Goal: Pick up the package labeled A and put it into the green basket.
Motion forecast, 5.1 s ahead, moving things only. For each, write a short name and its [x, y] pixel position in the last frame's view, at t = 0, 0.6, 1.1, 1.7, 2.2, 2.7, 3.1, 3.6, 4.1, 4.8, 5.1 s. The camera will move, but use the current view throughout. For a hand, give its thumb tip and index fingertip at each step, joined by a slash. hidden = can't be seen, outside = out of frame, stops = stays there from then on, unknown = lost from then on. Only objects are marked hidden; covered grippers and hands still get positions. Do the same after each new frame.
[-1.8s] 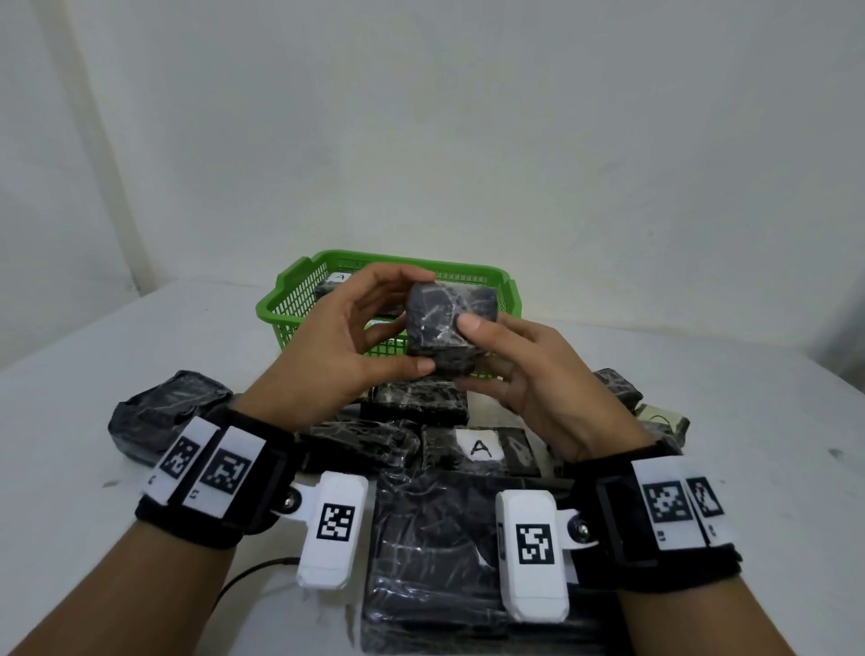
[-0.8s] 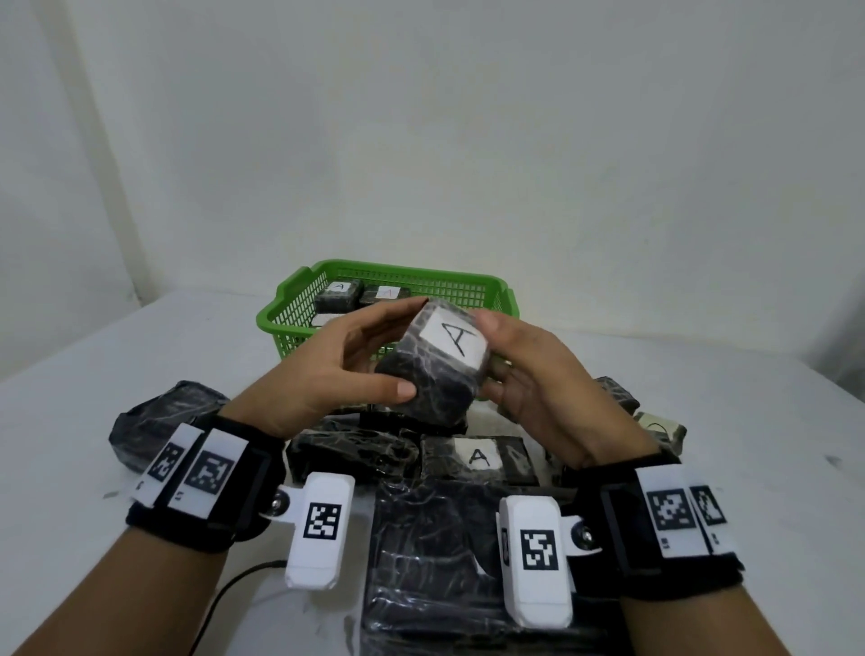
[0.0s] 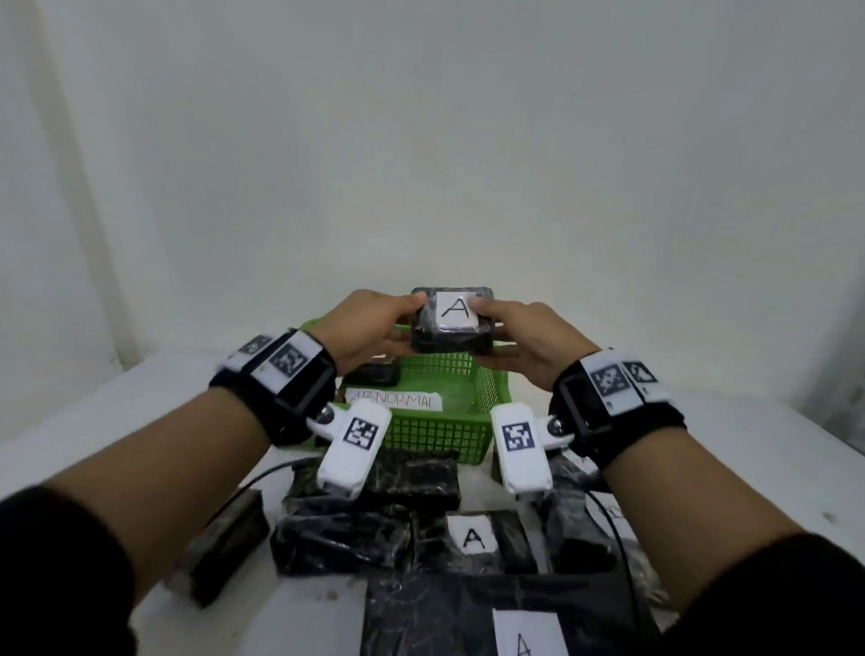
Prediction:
black wrapped package with white A label: [453, 321] [431, 331] [424, 361] stops
small dark package with blue A label: hidden [512, 461] [512, 461] [512, 461] [512, 461] [512, 461] [522, 454] [517, 436] [444, 383] [437, 397] [462, 400]
left hand: [422, 298]/[430, 312] [417, 327]/[410, 338] [417, 354]/[406, 351] [419, 320]/[412, 316] [474, 355]/[480, 333] [508, 473]/[483, 467] [514, 475]/[491, 460] [520, 448]/[493, 442] [428, 378]/[434, 367] [424, 393]/[442, 403] [453, 396]/[464, 404]
right hand: [466, 301]/[467, 316] [444, 328]/[447, 333] [435, 356]/[441, 355] [438, 309]/[463, 315] [489, 344]/[511, 300] [527, 466]/[524, 416] [525, 454]/[513, 441] [518, 436]/[515, 425] [455, 389]/[456, 355] [435, 430]/[433, 375] [467, 432]/[464, 376]

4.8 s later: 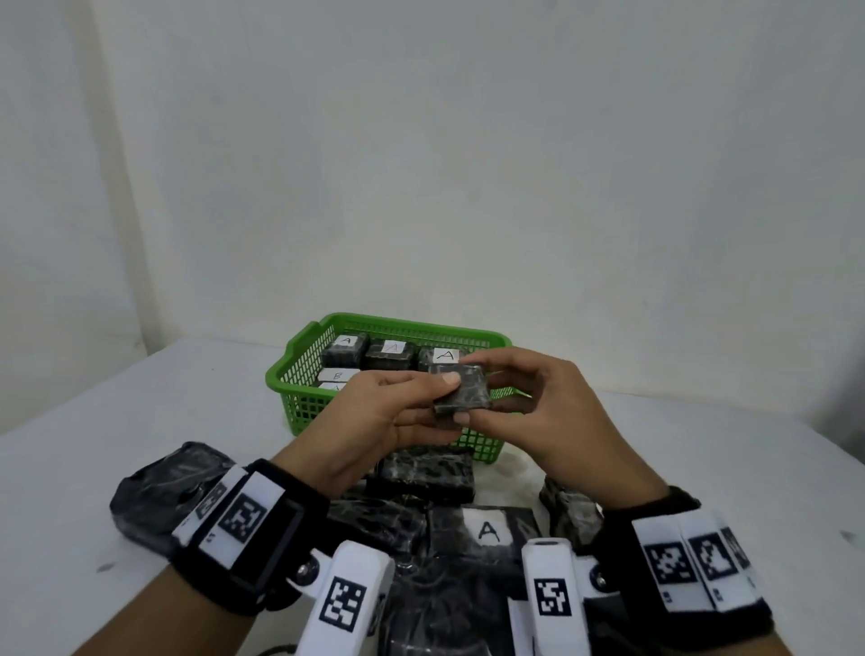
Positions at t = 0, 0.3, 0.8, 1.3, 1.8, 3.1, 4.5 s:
small dark package with blue A label: [459, 388] [484, 393] [478, 388] [475, 393] [476, 397] [474, 403] [474, 409]
left hand: [450, 382]/[464, 394] [478, 387]/[486, 397] [469, 380]/[479, 392] [469, 389]/[481, 397] [466, 394]/[481, 400] [465, 424]/[470, 381] [470, 435]/[477, 393]
right hand: [459, 419]/[459, 365] [489, 423]/[489, 368] [479, 419]/[483, 363] [476, 423]/[480, 372] [472, 432]/[480, 377] [487, 422]/[490, 379] [475, 420]/[478, 384]

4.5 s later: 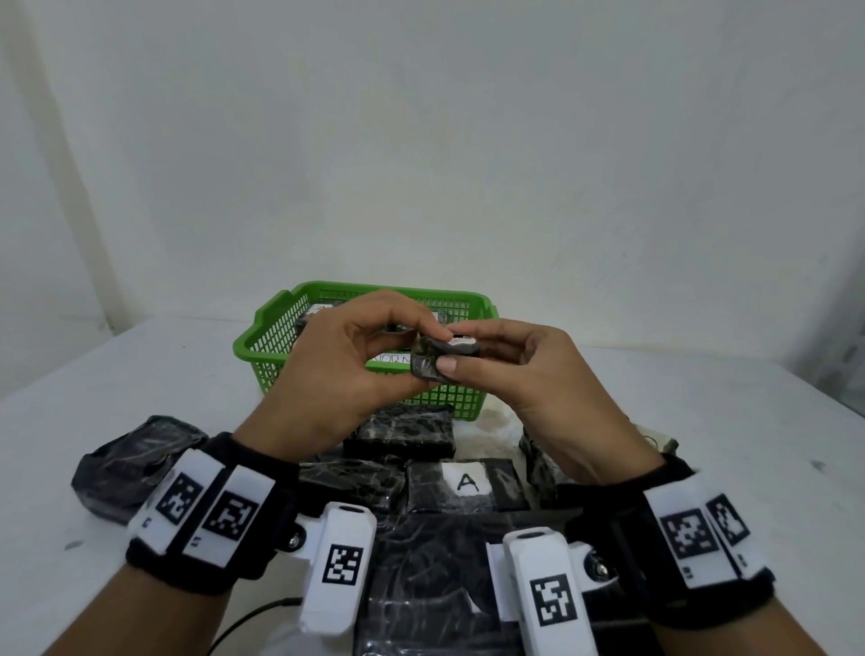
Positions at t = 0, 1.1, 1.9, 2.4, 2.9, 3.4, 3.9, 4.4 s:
small dark package with blue A label: [443, 358] [437, 347] [442, 349] [438, 350] [444, 338] [438, 346] [438, 355] [438, 363]
left hand: [438, 383]/[443, 338] [431, 384]/[433, 316] [442, 376]/[434, 325] [437, 376]/[435, 330] [439, 383]/[442, 305] [435, 371]/[436, 312] [437, 383]/[438, 331] [426, 386]/[437, 344]
right hand: [443, 368]/[447, 334] [462, 356]/[462, 341] [455, 349]/[445, 338] [457, 354]/[449, 333] [458, 369]/[466, 312] [455, 363]/[459, 326] [458, 352]/[450, 336] [452, 360]/[446, 336]

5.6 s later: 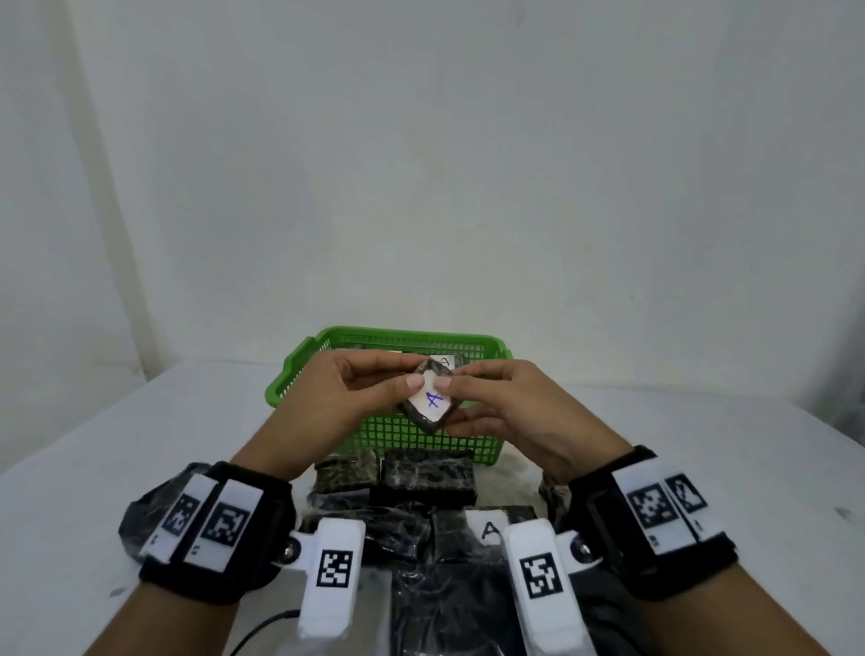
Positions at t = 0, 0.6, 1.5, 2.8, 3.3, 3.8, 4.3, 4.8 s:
small dark package with blue A label: [431, 395] [355, 386] [368, 403] hidden [374, 394] [365, 392] stops
left hand: [414, 385]/[424, 357] [306, 364]/[293, 341] [298, 371]/[296, 376] [298, 376]/[294, 376] [297, 377]/[294, 379] [299, 346]/[285, 330] [378, 476]/[386, 434] [405, 494]/[403, 455]
right hand: [436, 385]/[439, 385] [361, 376]/[365, 377] [373, 400]/[374, 409] unknown

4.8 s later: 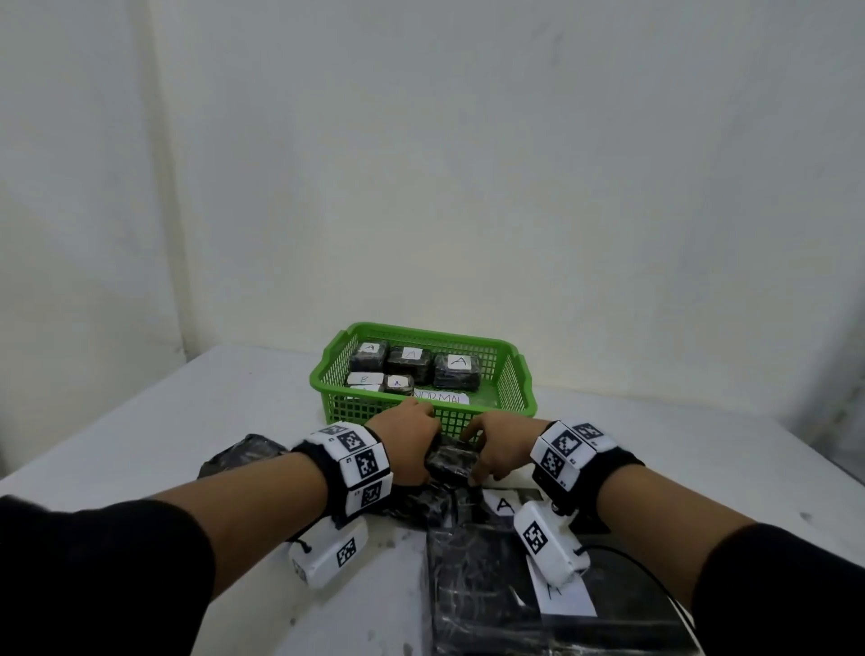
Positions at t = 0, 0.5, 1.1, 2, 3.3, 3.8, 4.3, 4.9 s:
larger black package with cream A label: [453, 460] [454, 420] [482, 385] [484, 397] [482, 406] [486, 400] [490, 410] [495, 420]
left hand: [431, 473]/[428, 440] [449, 429]/[440, 395] [463, 381]/[464, 373] [466, 392]/[467, 377] [466, 391]/[460, 376] [462, 428]/[461, 380] [460, 412]/[463, 375] [478, 420]/[477, 380]
right hand: [469, 482]/[462, 438] [474, 420]/[467, 395] [494, 378]/[496, 358] [498, 405]/[502, 376] [493, 412]/[501, 381] [505, 402]/[504, 385] [498, 416]/[507, 382] [502, 408]/[506, 391]

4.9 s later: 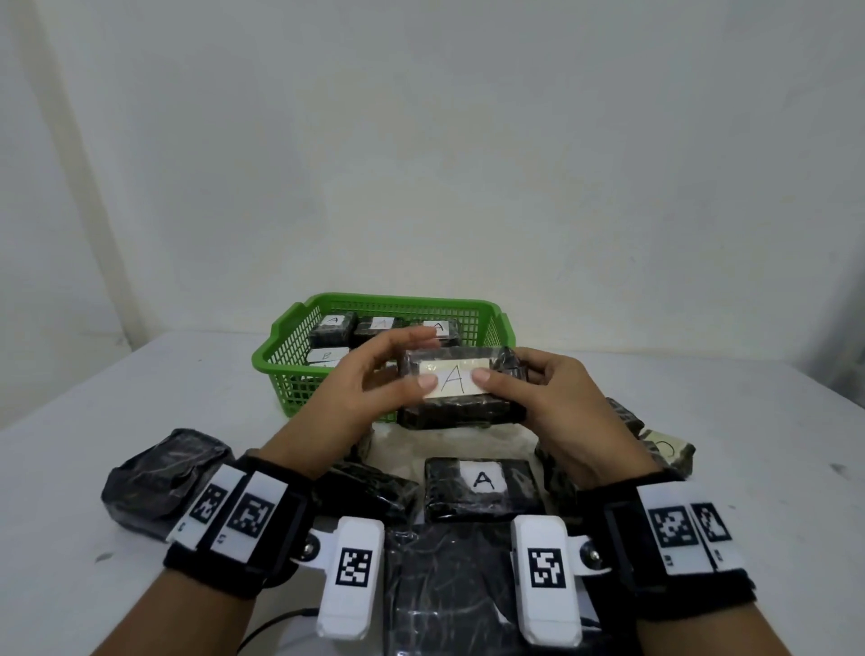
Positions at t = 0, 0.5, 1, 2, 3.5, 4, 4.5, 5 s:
larger black package with cream A label: [461, 385] [454, 378] [452, 365] [439, 374] [443, 366] [439, 386] [463, 372] [453, 330]
left hand: [440, 388]/[439, 339] [433, 398]/[432, 351] [429, 398]/[422, 356] [429, 388]/[425, 337] [432, 406]/[421, 316] [422, 440]/[430, 322] [416, 359]/[424, 344] [388, 290]/[399, 299]
right hand: [470, 371]/[481, 352] [476, 375]/[487, 342] [479, 358]/[454, 364] [444, 407]/[458, 344] [458, 392]/[467, 325] [464, 349]/[445, 350] [484, 369]/[482, 356] [474, 322]/[478, 308]

